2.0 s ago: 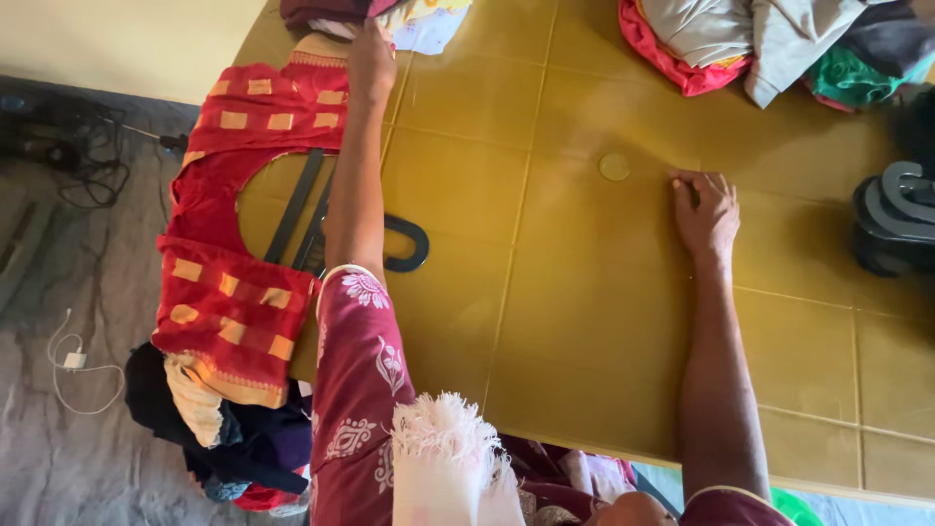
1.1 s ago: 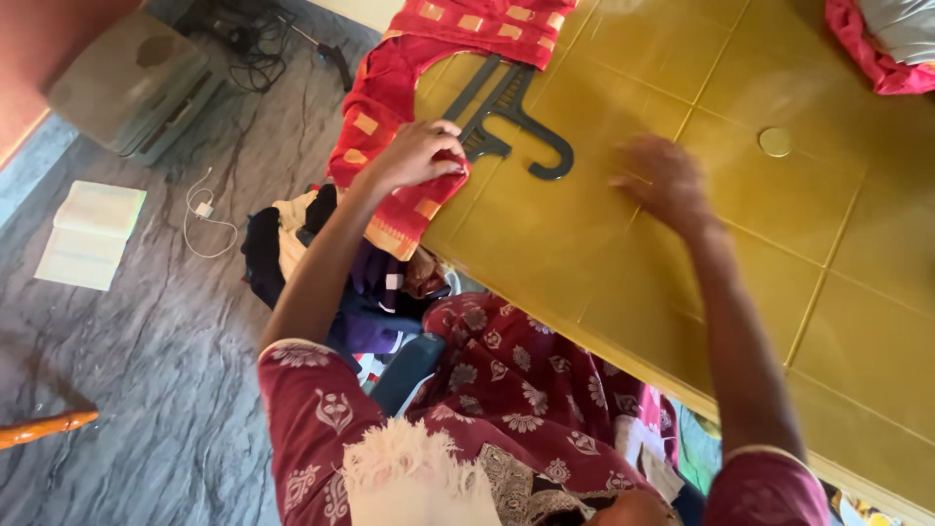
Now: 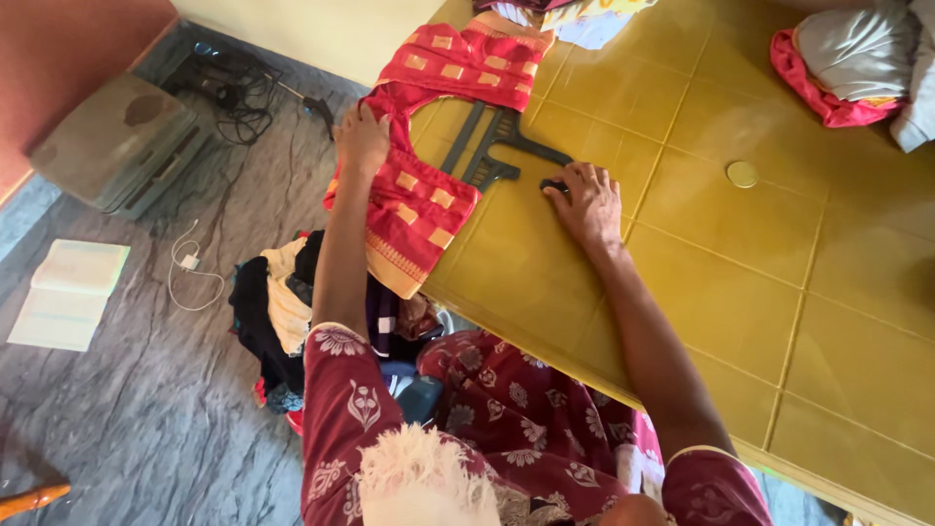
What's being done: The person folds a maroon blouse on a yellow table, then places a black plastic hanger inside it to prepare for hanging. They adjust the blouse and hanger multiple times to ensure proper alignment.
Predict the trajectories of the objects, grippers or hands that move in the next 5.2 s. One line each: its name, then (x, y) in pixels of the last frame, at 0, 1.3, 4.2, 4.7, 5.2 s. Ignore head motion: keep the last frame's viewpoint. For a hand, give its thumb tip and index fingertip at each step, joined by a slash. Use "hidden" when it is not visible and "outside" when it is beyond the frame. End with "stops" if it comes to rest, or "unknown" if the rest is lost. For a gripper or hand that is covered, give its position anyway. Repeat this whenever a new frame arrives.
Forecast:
maroon blouse with gold cuffs: (514, 6) outside (718, 248) stops
red blouse with gold squares: (387, 139) (398, 95) stops
black plastic hanger: (494, 142) (522, 111) (512, 138) stops
left hand: (394, 113)/(370, 100) (570, 3)/outside (618, 230)/(632, 209) (623, 214)/(632, 198) (620, 223)/(630, 207)
right hand: (547, 193)/(557, 177) (568, 165)/(566, 159) unknown

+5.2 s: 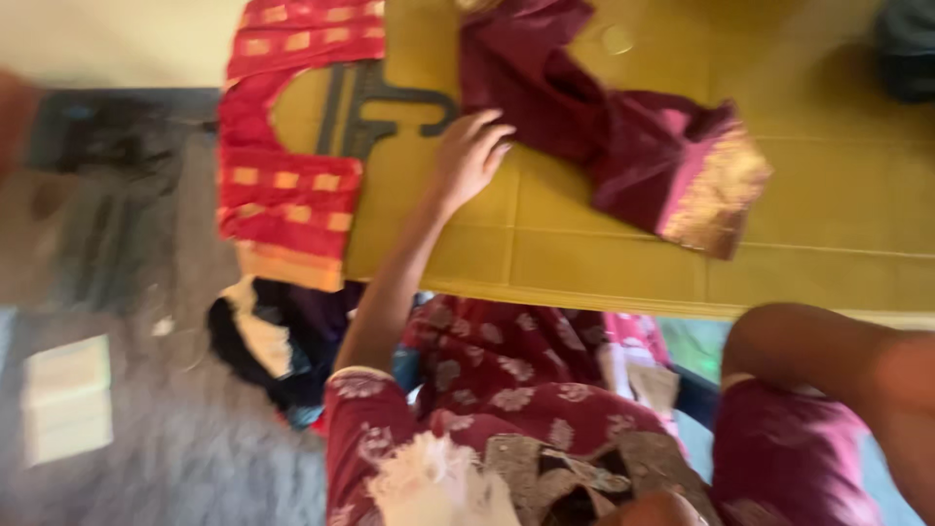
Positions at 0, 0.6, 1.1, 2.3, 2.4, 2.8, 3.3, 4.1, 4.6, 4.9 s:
maroon blouse with gold cuffs: (599, 124) (591, 109) (627, 161) (618, 151) (626, 164) (600, 73) (577, 29) (577, 39) (580, 38) (583, 47)
left hand: (500, 144)/(501, 125) (465, 121)/(470, 106) (379, 81)/(386, 71) (414, 147)/(405, 127) (377, 146)/(351, 100) outside (539, 66)/(529, 28) (475, 50)/(474, 31) (456, 50)/(450, 12) (452, 36)/(449, 8)

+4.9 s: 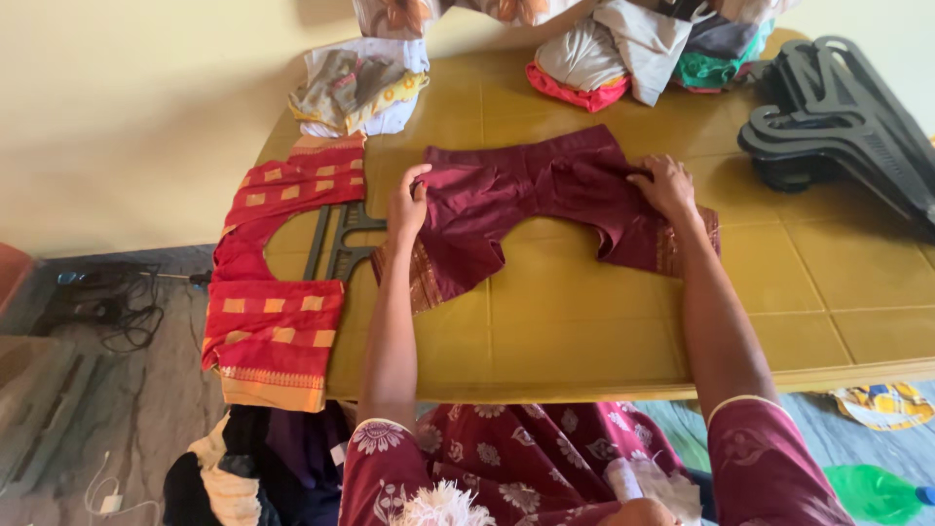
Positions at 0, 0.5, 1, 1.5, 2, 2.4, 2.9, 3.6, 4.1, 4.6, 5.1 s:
maroon blouse with gold cuffs: (533, 186) (547, 213) (537, 171) (538, 175) (595, 227) (589, 237) (551, 271) (561, 168) (481, 186) (483, 186) (484, 230)
left hand: (425, 182)/(422, 163) (458, 212)/(464, 188) (463, 198)/(440, 157) (531, 261)/(528, 250) (538, 225)/(537, 198) (496, 249)/(496, 246) (506, 218)/(487, 182) (466, 171)/(460, 157) (403, 188)/(359, 160) (397, 188)/(376, 154) (389, 180)/(375, 140)
right hand: (626, 175)/(640, 159) (637, 191)/(629, 174) (646, 153)/(651, 145) (586, 222)/(586, 168) (649, 177)/(635, 159) (518, 273)/(509, 248) (484, 379)/(442, 382) (674, 126)/(670, 115) (591, 195)/(589, 163) (575, 210)/(569, 173) (561, 252)/(549, 252)

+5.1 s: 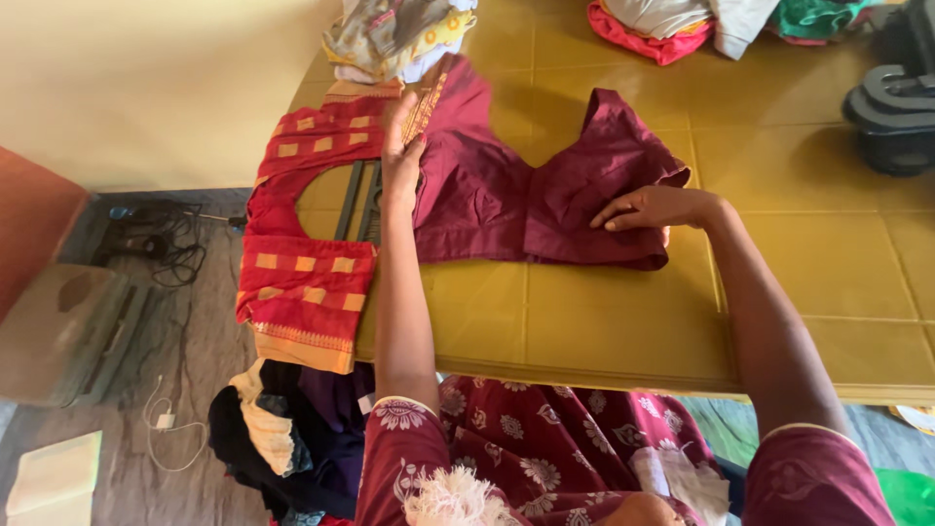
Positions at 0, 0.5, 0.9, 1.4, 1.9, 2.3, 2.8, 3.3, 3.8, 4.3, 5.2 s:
maroon blouse with gold cuffs: (526, 202) (524, 198) (522, 200) (523, 198) (521, 199) (546, 183) (529, 209) (484, 191) (485, 204) (489, 224) (579, 191)
left hand: (428, 142)/(415, 99) (407, 149)/(391, 105) (401, 153)/(387, 116) (399, 153)/(383, 115) (402, 153)/(385, 111) (399, 152)/(380, 109) (400, 141)/(382, 107) (509, 275)/(526, 278) (530, 458)/(575, 492) (445, 467)/(484, 458) (650, 274)/(670, 237)
right hand: (608, 230)/(595, 229) (604, 227)/(591, 225) (602, 227)/(589, 225) (690, 155)/(690, 136) (658, 173)/(657, 141) (723, 121)/(713, 107) (637, 163)/(636, 137) (633, 140)/(608, 161) (561, 192)/(560, 166) (577, 198)/(570, 187) (751, 128)/(780, 103)

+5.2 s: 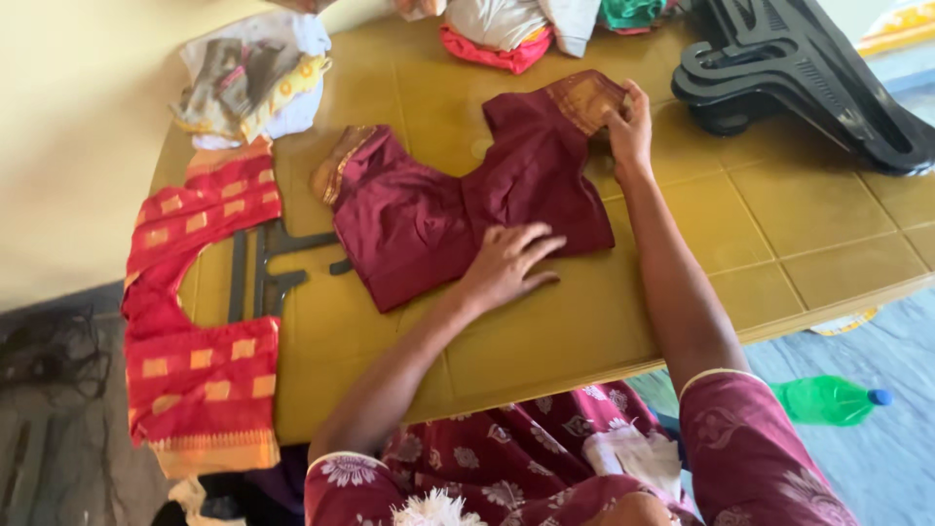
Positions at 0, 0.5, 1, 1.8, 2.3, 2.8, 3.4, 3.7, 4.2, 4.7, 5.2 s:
maroon blouse with gold cuffs: (467, 205) (448, 203) (457, 202) (455, 194) (458, 192) (487, 209) (482, 211) (478, 207) (479, 207) (479, 208) (471, 207)
left hand: (547, 272)/(552, 233) (493, 229)/(498, 214) (548, 284)/(556, 245) (593, 253)/(584, 217) (544, 215)/(560, 198) (581, 247)/(588, 229) (435, 194)/(405, 164) (399, 173)/(351, 156) (450, 193)/(419, 162) (450, 197)/(422, 163) (425, 186)/(404, 162)
right hand: (606, 107)/(623, 79) (599, 107)/(597, 98) (593, 116)/(580, 103) (574, 153)/(566, 118) (599, 117)/(584, 114) (613, 112)/(598, 104) (542, 166)/(536, 133) (544, 164)/(541, 135) (544, 161)/(545, 128) (547, 160)/(548, 131) (565, 142)/(565, 120)

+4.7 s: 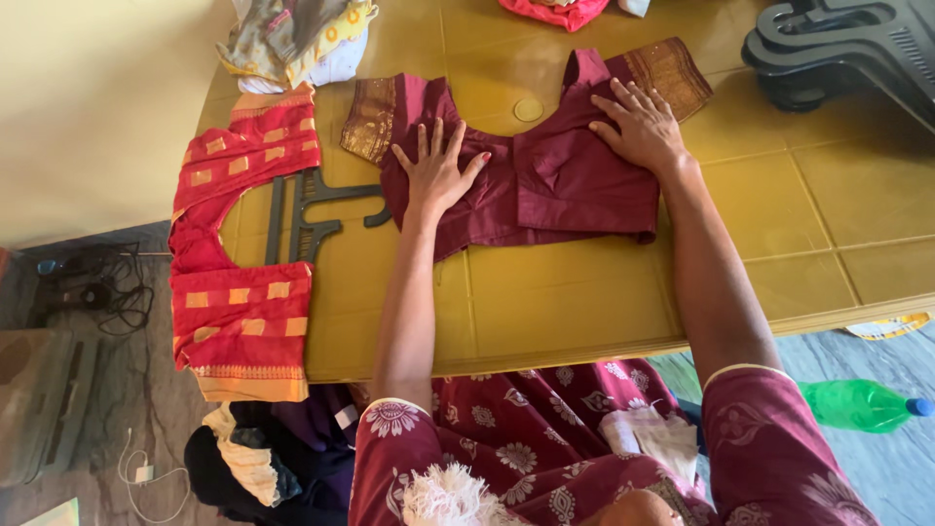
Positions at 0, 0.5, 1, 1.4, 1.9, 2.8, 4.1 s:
black plastic hanger: hidden hidden (908, 62) (908, 62) (927, 63) (606, 170) (583, 115)
left hand: (486, 158)/(460, 122) (461, 145)/(442, 119) (457, 144)/(441, 125) (457, 146)/(440, 127) (457, 146)/(440, 128) (460, 148)/(444, 130) (460, 146)/(450, 124)
right hand: (591, 126)/(595, 96) (613, 108)/(615, 85) (718, 57)/(767, 12) (728, 62)/(757, 30) (765, 48)/(776, 39) (641, 42)/(648, 43) (584, 132)/(604, 84)

